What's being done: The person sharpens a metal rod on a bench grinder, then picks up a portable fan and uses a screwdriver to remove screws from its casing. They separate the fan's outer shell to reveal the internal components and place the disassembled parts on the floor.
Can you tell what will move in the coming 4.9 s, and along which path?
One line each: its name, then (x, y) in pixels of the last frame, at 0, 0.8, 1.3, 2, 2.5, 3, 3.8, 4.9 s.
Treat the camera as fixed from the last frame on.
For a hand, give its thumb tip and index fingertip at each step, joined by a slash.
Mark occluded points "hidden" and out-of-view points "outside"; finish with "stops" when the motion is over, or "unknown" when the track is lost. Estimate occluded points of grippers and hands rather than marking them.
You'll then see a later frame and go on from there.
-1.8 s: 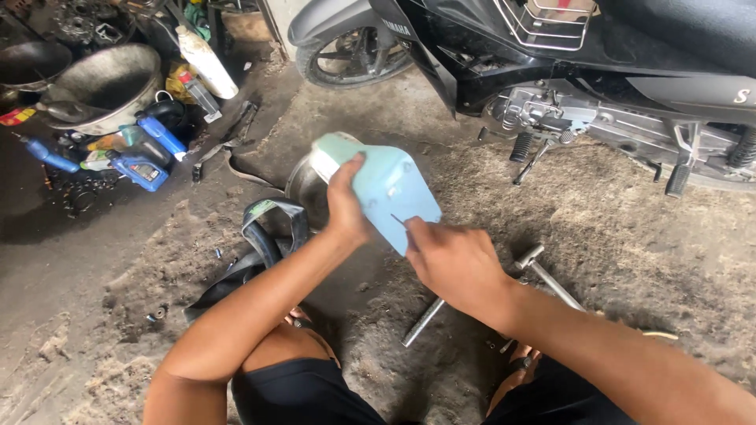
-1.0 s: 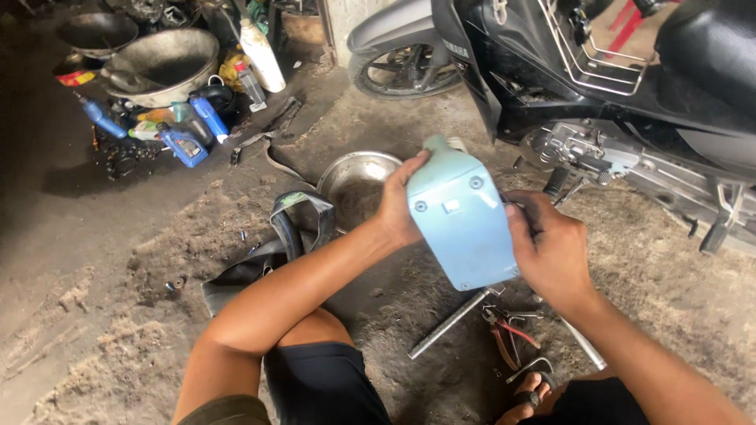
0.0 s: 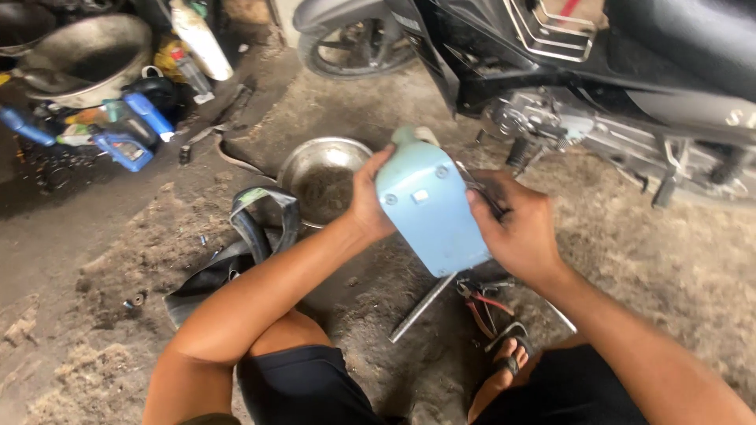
white and mint portable fan: (417, 175) (399, 169) (395, 173) (393, 173) (373, 172) (411, 192) (419, 193) (394, 192)
blue plastic fan base cover: (436, 218) (422, 197) (420, 195) (420, 194) (425, 204) (476, 219) (482, 227) (455, 219)
thin metal rod screwdriver: (482, 192) (453, 181) (450, 180) (446, 180) (436, 224) (489, 203) (517, 225) (447, 247)
left hand: (391, 143)/(421, 150) (364, 148)/(383, 146) (368, 156)/(380, 152) (364, 154)/(372, 148) (383, 146)/(381, 140) (450, 224)/(452, 160) (474, 233)/(477, 174) (432, 243)/(419, 172)
right hand: (469, 194)/(464, 180) (421, 240)/(461, 172) (416, 240)/(454, 168) (413, 237)/(456, 165) (452, 235)/(437, 224) (507, 220)/(492, 203) (537, 234)/(521, 224) (456, 258)/(447, 251)

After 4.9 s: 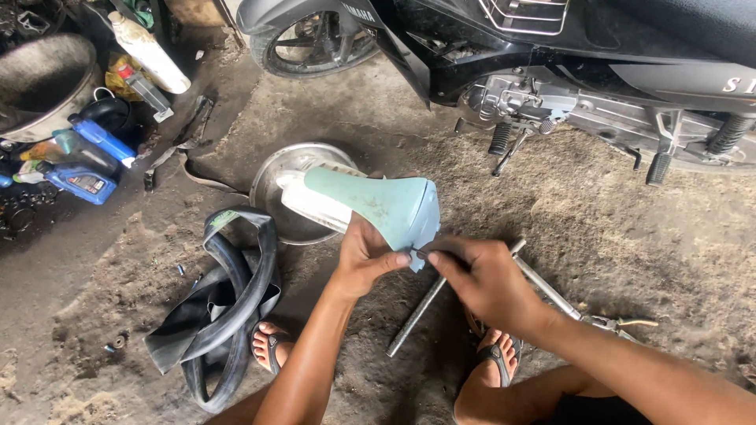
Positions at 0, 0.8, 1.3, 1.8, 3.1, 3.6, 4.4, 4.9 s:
white and mint portable fan: (360, 203) (361, 206) (360, 205) (364, 216) (365, 213) (350, 217) stops
blue plastic fan base cover: (426, 224) (423, 233) (418, 236) (416, 252) (417, 244) (407, 240) (405, 232) (407, 230)
thin metal rod screwdriver: (424, 253) (410, 268) (409, 264) (405, 265) (415, 269) (406, 260) (410, 263) (403, 254)
left hand: (405, 253)/(384, 179) (375, 222)/(381, 196) (384, 206)/(381, 202) (393, 215)/(393, 214) (390, 206)/(388, 204) (387, 208)/(380, 201) (370, 214)/(368, 197) (370, 214)/(366, 199)
right hand: (434, 263)/(425, 257) (415, 277)/(411, 272) (412, 283)/(424, 287) (423, 279)/(413, 269) (423, 286)/(416, 272) (418, 272)/(422, 270) (416, 260)/(424, 259) (409, 266)/(405, 254)

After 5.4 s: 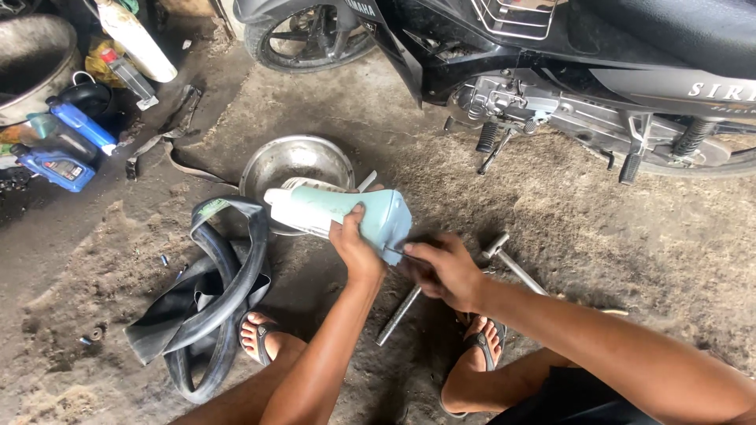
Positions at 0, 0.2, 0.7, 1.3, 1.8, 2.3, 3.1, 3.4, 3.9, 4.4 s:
white and mint portable fan: (338, 210) (338, 211) (345, 209) (353, 209) (354, 207) (351, 210) (353, 215) stops
blue plastic fan base cover: (398, 228) (397, 230) (402, 237) (409, 242) (411, 239) (409, 239) (406, 244) stops
thin metal rod screwdriver: (402, 253) (392, 253) (402, 261) hidden hidden hidden (406, 270) (408, 270) (403, 267) (400, 267)
left hand: (358, 207)/(355, 194) (364, 208)/(358, 196) (387, 206)/(380, 200) (399, 218)/(389, 216) (398, 218)/(387, 215) (392, 223)/(384, 215) (395, 219)/(387, 214) (388, 222)/(382, 220) (384, 223)/(380, 221) (374, 221)/(372, 219)
right hand: (403, 246)/(402, 249) (401, 262)/(408, 269) (410, 271)/(409, 283) (409, 286)/(414, 280) (412, 280)/(419, 276) (416, 279)/(419, 279) (418, 281)/(423, 278) (413, 280)/(414, 282) (410, 285)/(413, 279) (407, 285)/(409, 274)

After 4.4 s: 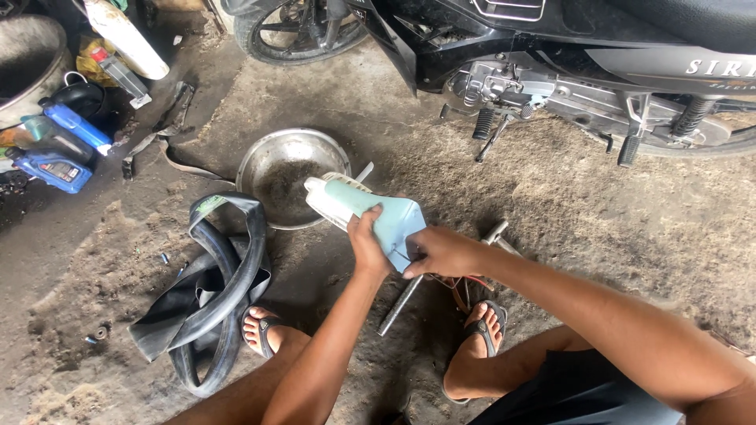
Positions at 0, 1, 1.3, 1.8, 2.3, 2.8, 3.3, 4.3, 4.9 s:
white and mint portable fan: (360, 207) (374, 213) (383, 208) (378, 214) (379, 226) (356, 217) (359, 203) (373, 180) (374, 177)
blue plastic fan base cover: (408, 236) (428, 230) (453, 233) (464, 236) (472, 234) (464, 225) (461, 217) (444, 223) (432, 236)
thin metal rod screwdriver: (404, 255) (434, 217) hidden hidden hidden hidden hidden (454, 233) (443, 242)
left hand: (377, 209)/(375, 207) (365, 193)/(382, 183) (358, 185)/(374, 181) (357, 182)/(370, 175) (359, 191)/(372, 180) (363, 188)/(366, 167) (346, 175)/(359, 155) (296, 183)/(315, 153) (297, 189)/(310, 161)
right hand: (411, 273)/(413, 262) (408, 252)/(432, 187) (431, 256)/(434, 193) (470, 220)/(454, 193) (478, 214)/(453, 193) (484, 270)/(456, 182) (473, 265)/(453, 172) (425, 261)/(461, 184) (411, 273)/(459, 182)

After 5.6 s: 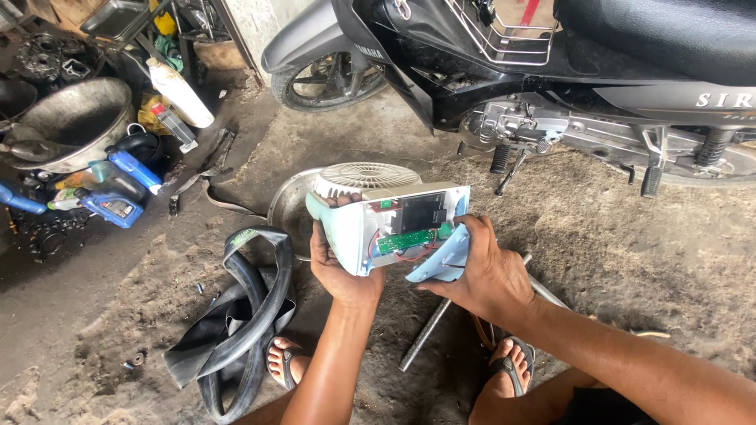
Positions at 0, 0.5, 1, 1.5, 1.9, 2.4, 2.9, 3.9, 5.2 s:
white and mint portable fan: (384, 213) (380, 211) (380, 211) (387, 215) (389, 212) (395, 214) (393, 215) (386, 199) (386, 192)
blue plastic fan base cover: (442, 259) (424, 262) (418, 261) (426, 269) (426, 270) (423, 266) (425, 262) (420, 279) (424, 283)
thin metal rod screwdriver: (455, 266) (461, 270) (453, 286) (452, 300) (453, 302) (468, 284) (471, 281) (463, 293) (465, 291)
left hand: (314, 228)/(326, 200) (308, 221)/(321, 193) (309, 221)/(317, 196) (314, 225)/(322, 198) (314, 227)/(321, 203) (316, 229)/(328, 205) (310, 229)/(324, 206) (309, 231)/(321, 214) (302, 247)/(322, 255)
right hand: (426, 281)/(460, 215) (444, 268)/(453, 247) (444, 269)/(442, 255) (438, 287)/(442, 278) (440, 287)/(442, 277) (450, 270)/(448, 257) (452, 267)/(451, 256) (449, 279)/(446, 271) (451, 283)/(443, 271)

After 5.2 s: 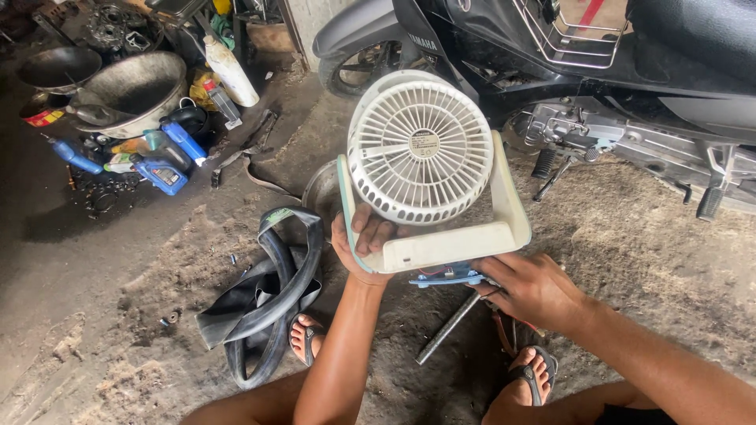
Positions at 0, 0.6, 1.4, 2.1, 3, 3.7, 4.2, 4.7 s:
white and mint portable fan: (428, 177) (427, 180) (436, 205) (436, 206) (475, 259) (495, 239) (491, 242) (480, 242)
blue plastic fan base cover: (449, 276) (448, 285) (464, 276) (475, 279) (520, 306) (508, 304) (501, 301) (504, 296)
left hand: (333, 217)/(351, 229) (336, 230)/(353, 240) (359, 199)/(376, 175) (370, 200)/(391, 169) (428, 242)/(458, 245) (448, 236)/(470, 250) (444, 234)/(466, 250) (434, 246)/(444, 258)
right hand: (476, 282)/(471, 268) (475, 286)/(472, 272) (485, 268)/(485, 251) (496, 269)/(498, 257) (525, 331)/(524, 315) (494, 320)/(495, 323) (495, 326)/(492, 321) (502, 356)/(502, 351)

